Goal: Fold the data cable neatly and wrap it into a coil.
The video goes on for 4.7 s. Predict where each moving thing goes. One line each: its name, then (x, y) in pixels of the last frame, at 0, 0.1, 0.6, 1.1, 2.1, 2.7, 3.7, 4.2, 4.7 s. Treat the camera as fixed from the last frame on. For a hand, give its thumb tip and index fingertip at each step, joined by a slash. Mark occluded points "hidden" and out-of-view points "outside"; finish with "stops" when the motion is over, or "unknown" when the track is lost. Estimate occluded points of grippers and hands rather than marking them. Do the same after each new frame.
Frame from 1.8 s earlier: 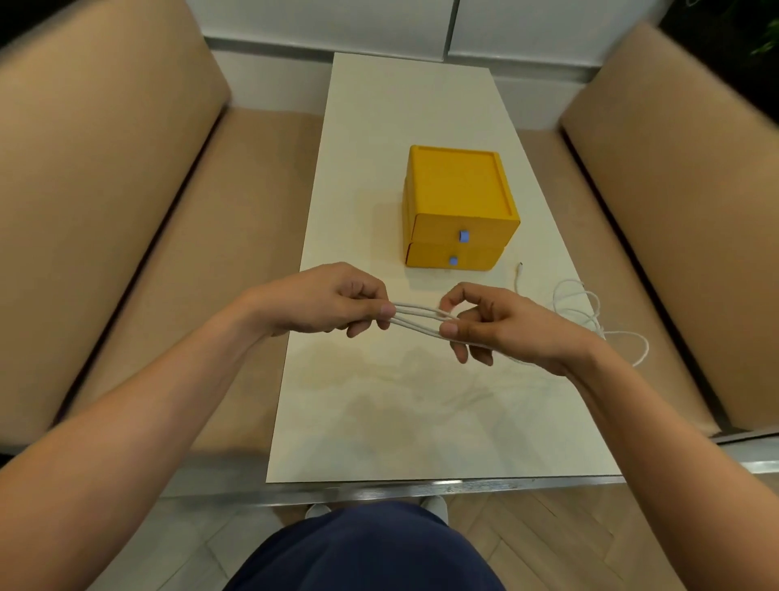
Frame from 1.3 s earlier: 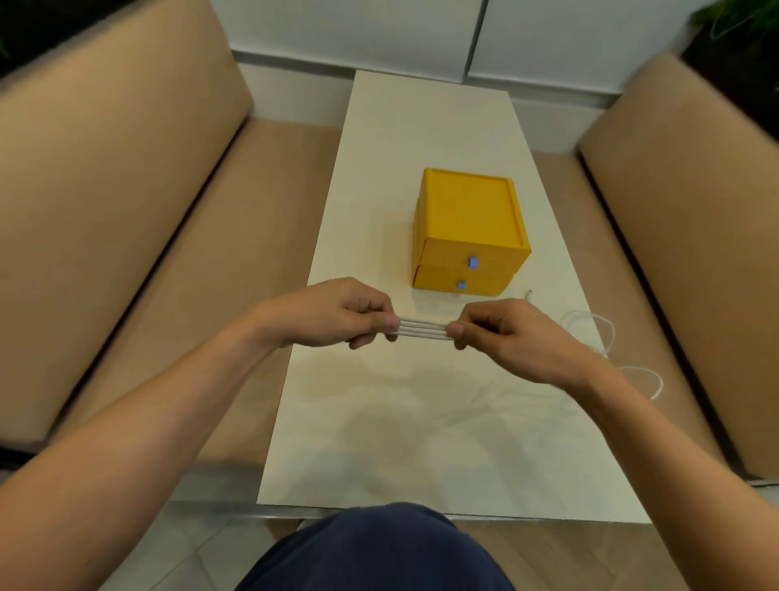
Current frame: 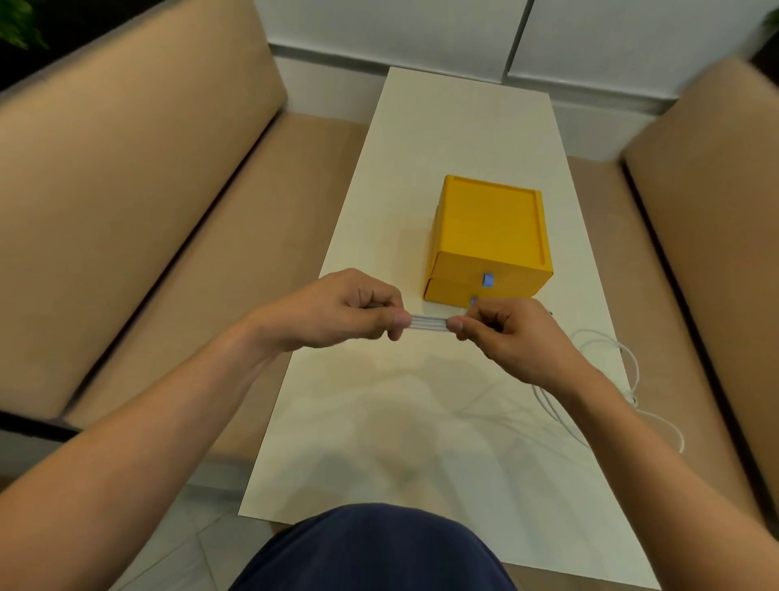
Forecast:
bunch of white data cables: (430, 323) (423, 320) (421, 333) (442, 334) (431, 350) (437, 365) (441, 359) (466, 370) (497, 374)
left hand: (407, 319)/(391, 339) (393, 310)/(379, 330) (385, 324)/(368, 345) (402, 327)/(384, 348) (388, 343)/(385, 368) (420, 367)/(409, 389) (418, 344)/(403, 369) (449, 362)/(430, 393) (477, 371)/(458, 393)
right hand: (449, 320)/(465, 343) (449, 320)/(464, 344) (450, 339)/(463, 347) (481, 334)/(499, 357) (473, 344)/(475, 363) (456, 354)/(463, 374) (461, 368)/(456, 383) (483, 364)/(504, 395) (514, 374)/(545, 403)

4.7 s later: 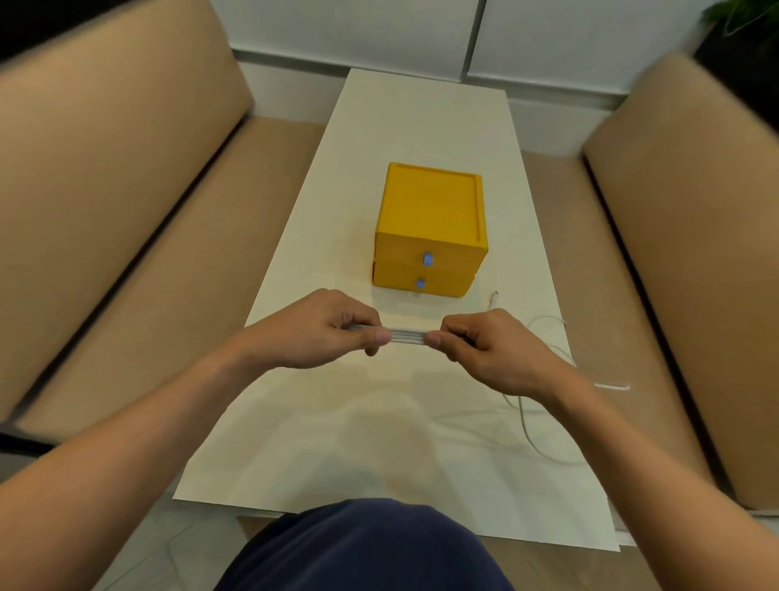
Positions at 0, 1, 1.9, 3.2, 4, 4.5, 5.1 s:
bunch of white data cables: (410, 336) (429, 294) (413, 325) (379, 329) (382, 327) (397, 317) (402, 304)
left hand: (389, 333)/(372, 356) (400, 280)/(367, 302) (367, 308)/(329, 328) (356, 316)/(335, 346) (368, 316)/(339, 343) (373, 310)/(381, 304) (372, 297)/(377, 283)
right hand: (426, 336)/(458, 362) (449, 304)/(457, 312) (441, 324)/(447, 332) (396, 329)/(395, 344) (400, 319)/(421, 355) (422, 322)/(402, 294) (431, 300)/(417, 289)

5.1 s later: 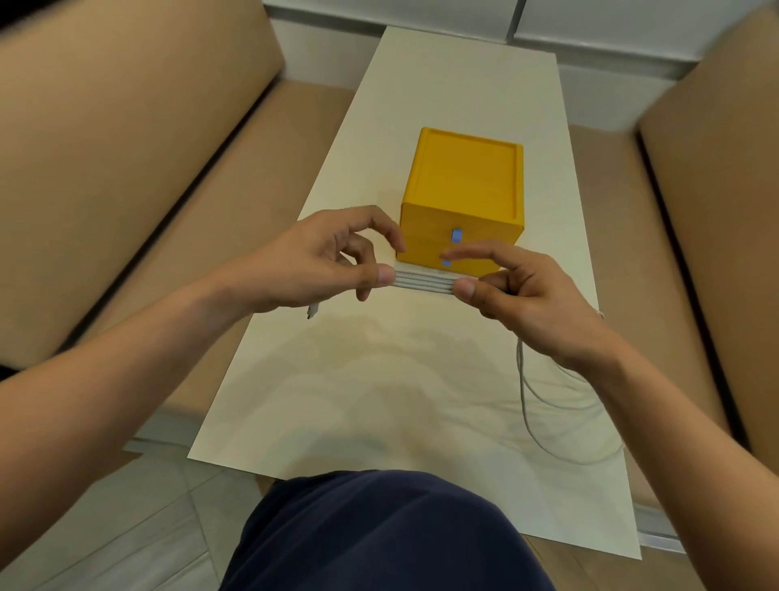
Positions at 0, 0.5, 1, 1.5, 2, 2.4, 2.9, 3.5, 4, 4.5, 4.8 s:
bunch of white data cables: (426, 280) (430, 289) (436, 296) (422, 301) (406, 307) (425, 302) (441, 299) (440, 289) (439, 291) (442, 301) (443, 306)
left hand: (394, 271)/(400, 256) (396, 279)/(408, 267) (396, 282)/(391, 295) (392, 292)/(380, 312) (380, 295)/(370, 309) (415, 294)/(416, 312) (424, 285)/(418, 309) (426, 278)/(412, 304) (428, 279)/(415, 307) (419, 287)/(403, 312) (417, 284)/(402, 308)
right hand: (459, 278)/(444, 265) (459, 286)/(448, 284) (473, 293)/(447, 279) (447, 298)/(455, 316) (429, 302)/(438, 321) (432, 296)/(441, 312) (446, 309)/(439, 282) (454, 293)/(451, 258) (458, 288)/(462, 294) (472, 307)/(467, 306) (467, 294)/(460, 299)

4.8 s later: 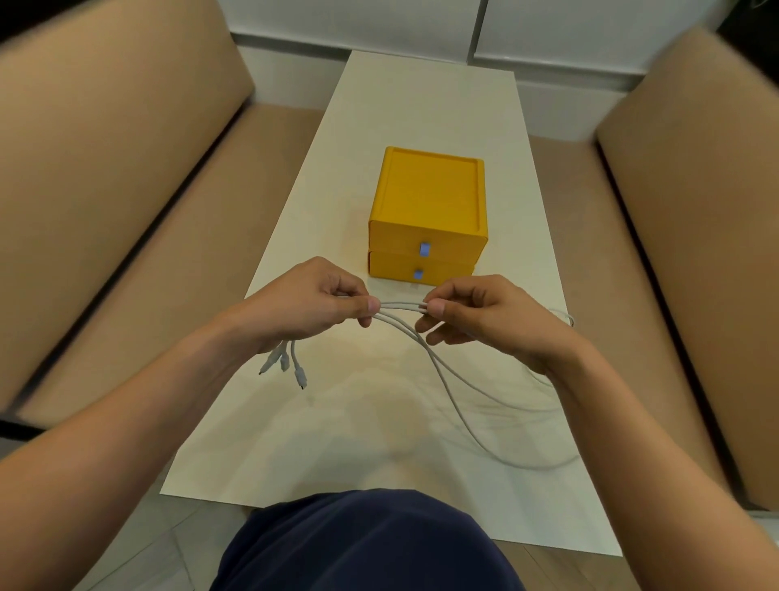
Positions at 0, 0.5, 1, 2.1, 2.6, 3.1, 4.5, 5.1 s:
bunch of white data cables: (408, 320) (389, 321) (394, 312) (394, 302) (400, 316) (394, 318) (410, 314) (403, 306)
left hand: (382, 300)/(368, 325) (377, 305)/(366, 328) (382, 297)/(370, 322) (382, 280)/(366, 304) (386, 301)/(378, 320) (371, 312)/(354, 335) (396, 306)/(385, 329) (389, 301)/(390, 318)
right hand: (431, 307)/(425, 313) (401, 322)/(398, 284) (407, 305)/(417, 313) (410, 298)/(428, 328) (416, 315)/(407, 297) (420, 314)/(405, 288) (423, 313)/(427, 330) (419, 301)/(422, 322)

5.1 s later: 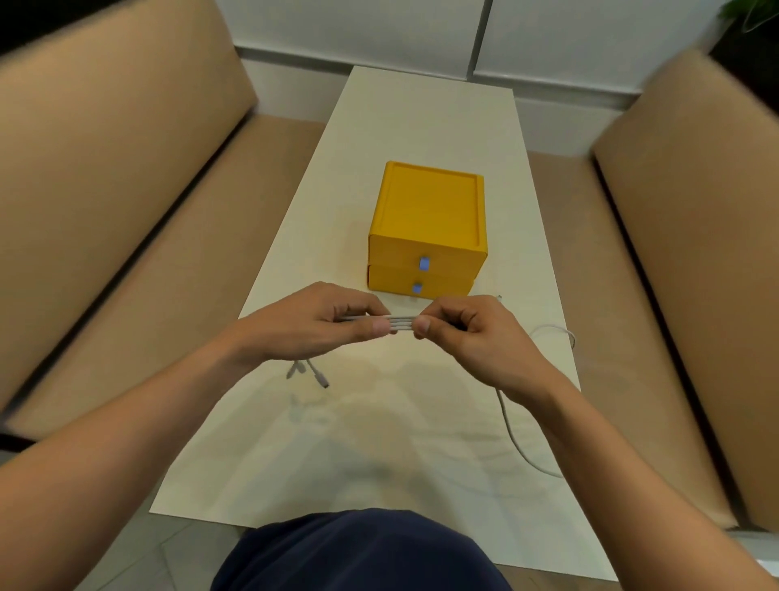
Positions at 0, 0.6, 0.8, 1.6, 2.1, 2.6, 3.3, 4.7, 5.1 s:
bunch of white data cables: (403, 323) (398, 334) (393, 330) (403, 322) (398, 314) (407, 313) (417, 294) (416, 315) (416, 327)
left hand: (389, 318)/(390, 334) (383, 322)/(373, 346) (379, 322)/(381, 343) (392, 307)/(382, 329) (389, 304)/(377, 326) (395, 300)/(380, 328) (408, 288)/(372, 319) (406, 301)/(384, 321) (405, 305)/(385, 327)
right hand: (419, 317)/(421, 339) (410, 331)/(415, 350) (406, 327)/(410, 346) (415, 318)/(421, 326) (411, 314)/(419, 333) (424, 310)/(430, 337) (428, 292)/(438, 322) (428, 318)/(440, 318) (421, 326)/(428, 342)

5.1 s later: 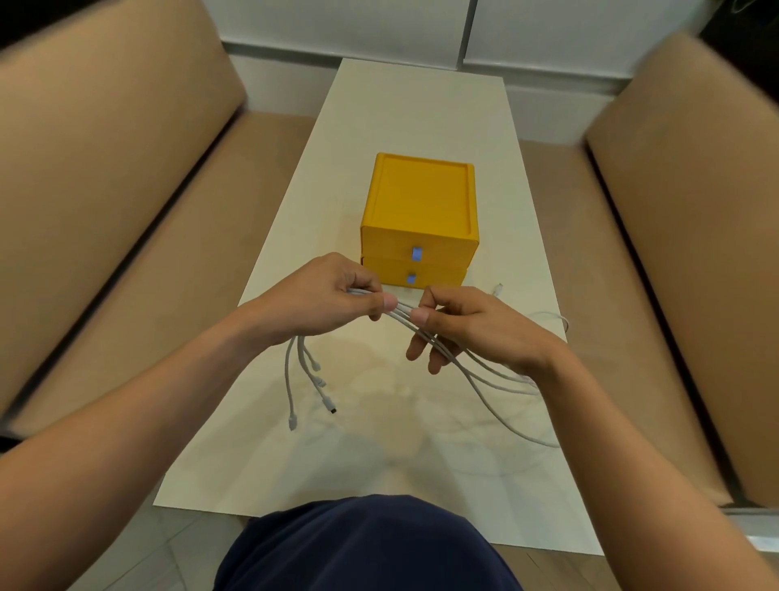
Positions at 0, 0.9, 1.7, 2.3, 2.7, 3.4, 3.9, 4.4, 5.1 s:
bunch of white data cables: (408, 314) (419, 314) (424, 328) (430, 338) (428, 337) (425, 335) (416, 329) (425, 322) (385, 297)
left hand: (396, 293)/(378, 316) (383, 282)/(368, 304) (359, 280)/(345, 304) (377, 312)/(360, 334) (366, 314)/(349, 336) (346, 302)/(330, 326) (315, 280)/(304, 306) (342, 293)/(328, 316) (370, 284)/(353, 307)
right hand: (413, 314)/(420, 329) (439, 308)/(481, 333) (489, 324)/(490, 339) (503, 304)/(497, 304) (503, 303)/(509, 298) (497, 305)/(496, 303) (485, 323)/(485, 328) (500, 308)/(511, 316) (381, 307)/(394, 309)

